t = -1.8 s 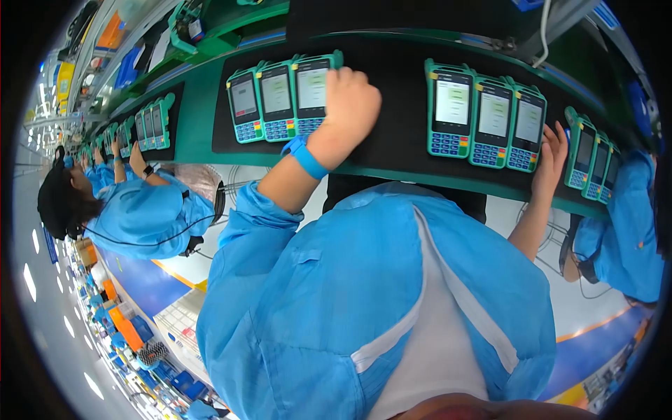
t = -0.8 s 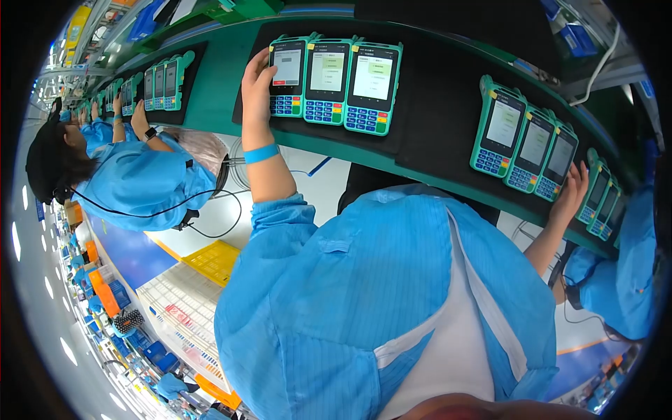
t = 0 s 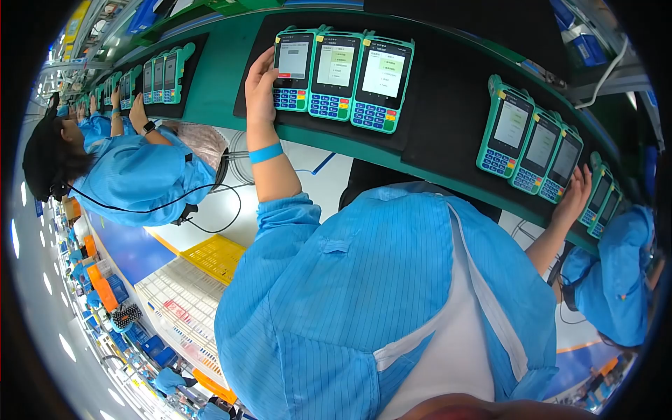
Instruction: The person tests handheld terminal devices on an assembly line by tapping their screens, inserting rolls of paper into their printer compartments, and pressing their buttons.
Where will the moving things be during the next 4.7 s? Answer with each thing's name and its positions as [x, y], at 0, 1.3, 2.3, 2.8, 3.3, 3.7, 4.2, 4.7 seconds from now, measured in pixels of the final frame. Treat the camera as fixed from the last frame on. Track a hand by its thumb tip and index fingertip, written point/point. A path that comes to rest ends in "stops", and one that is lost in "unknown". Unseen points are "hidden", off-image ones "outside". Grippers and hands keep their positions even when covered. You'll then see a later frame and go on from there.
left hand: [277, 71]/[275, 49] [278, 70]/[276, 49] [277, 69]/[275, 49] [283, 70]/[277, 49] [284, 68]/[276, 47] [287, 67]/[271, 40] [278, 66]/[271, 44] [261, 62]/[241, 66]

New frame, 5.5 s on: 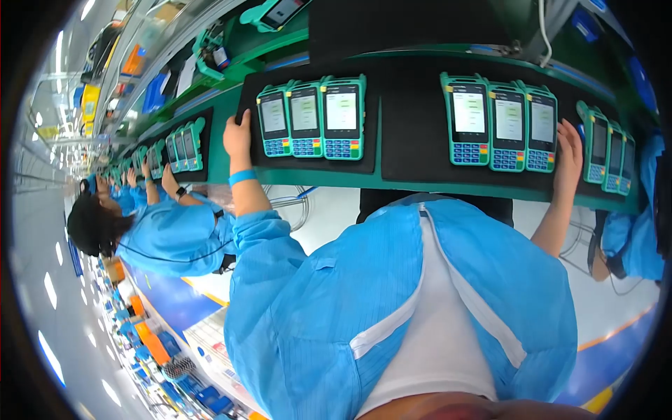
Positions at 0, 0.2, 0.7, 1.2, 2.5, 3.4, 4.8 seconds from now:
black mat with three green payment terminals: [182, 149] [182, 149] [182, 149] [182, 149] [182, 149] [169, 149] [211, 136]
left hand: [248, 111]/[235, 115] [252, 116]/[238, 116] [254, 120]/[242, 120] [255, 120]/[245, 120] [240, 130]/[233, 126] [186, 152]/[186, 153] [232, 150]/[225, 142]
right hand: [564, 136]/[566, 122] [540, 128]/[539, 108] [365, 173]/[369, 132] [379, 158]/[383, 146] [377, 173]/[369, 158] stops

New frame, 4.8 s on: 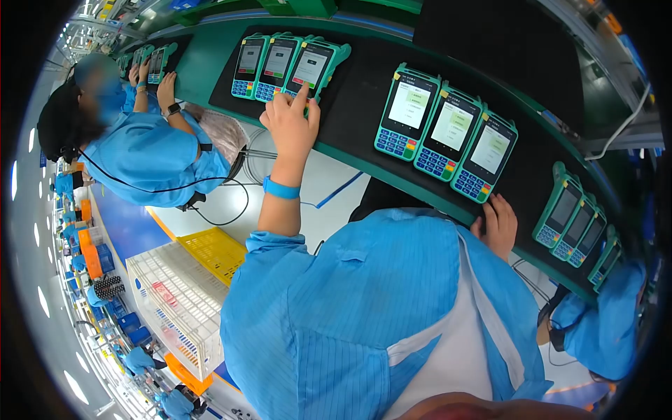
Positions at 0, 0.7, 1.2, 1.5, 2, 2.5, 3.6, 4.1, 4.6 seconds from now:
left hand: [313, 103]/[309, 87] [268, 87]/[257, 74] [262, 82]/[250, 72] [262, 80]/[251, 71] [289, 70]/[281, 56] [315, 80]/[315, 63] [263, 42]/[261, 27] [351, 362]/[286, 291] unknown

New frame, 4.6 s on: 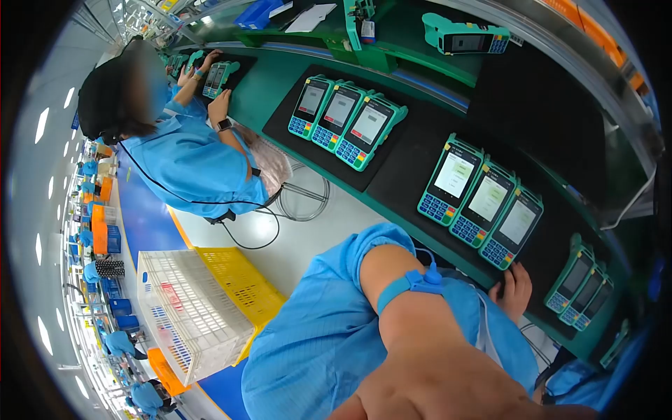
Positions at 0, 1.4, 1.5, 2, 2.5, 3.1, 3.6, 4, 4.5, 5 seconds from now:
black mat with three green payment terminals: [337, 115] [337, 115] [337, 115] [337, 115] [337, 115] [337, 115] [296, 101] [320, 112] [340, 127] [342, 123]
left hand: outside [477, 246]/[484, 244] [428, 179]/[421, 173] [382, 197]/[365, 183] [368, 185]/[361, 173] [364, 177]/[365, 169] [322, 123]/[322, 122] [360, 138]/[358, 139] [395, 183]/[392, 181] [316, 133]/[317, 124]
right hand: [504, 286]/[510, 271] [505, 284]/[511, 271] [504, 284]/[511, 270] [500, 277]/[514, 261] [507, 284]/[515, 271] [500, 283]/[509, 267] [499, 285]/[508, 264] [500, 287]/[508, 265] [524, 266]/[525, 256] [524, 257]/[524, 248]

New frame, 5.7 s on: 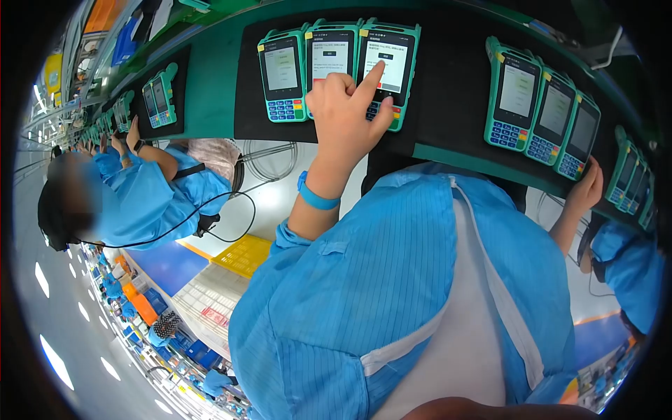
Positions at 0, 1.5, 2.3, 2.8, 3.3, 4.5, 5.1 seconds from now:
left hand: [384, 102]/[382, 71] [332, 96]/[331, 73] [387, 89]/[387, 60] [361, 84]/[354, 54] [211, 105]/[198, 98] [200, 86]/[192, 76] [186, 86]/[178, 82]

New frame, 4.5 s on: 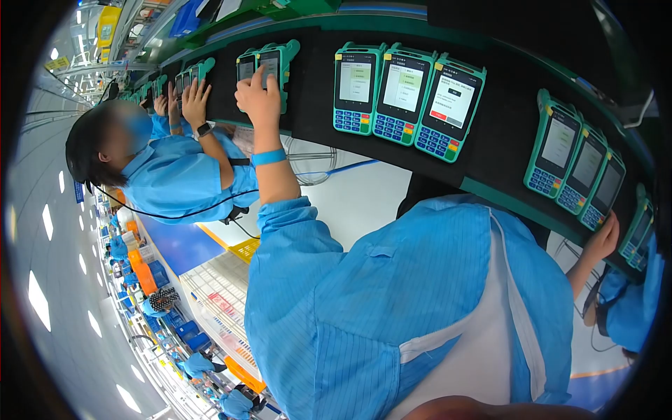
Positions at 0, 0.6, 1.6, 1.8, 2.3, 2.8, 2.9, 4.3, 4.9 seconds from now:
left hand: [273, 77]/[266, 66] [256, 75]/[247, 68] [311, 116]/[292, 126] [297, 110]/[286, 124] [284, 92]/[286, 106] [307, 83]/[294, 92] [309, 86]/[295, 92] [300, 98]/[287, 94] [303, 99]/[286, 93]
right hand: [613, 219]/[611, 210] [612, 219]/[611, 211] [509, 167]/[506, 142] [465, 132]/[466, 97] [464, 150]/[479, 101] [456, 187]/[463, 136] [457, 186]/[466, 135] [452, 182]/[454, 133] [458, 189]/[466, 136]

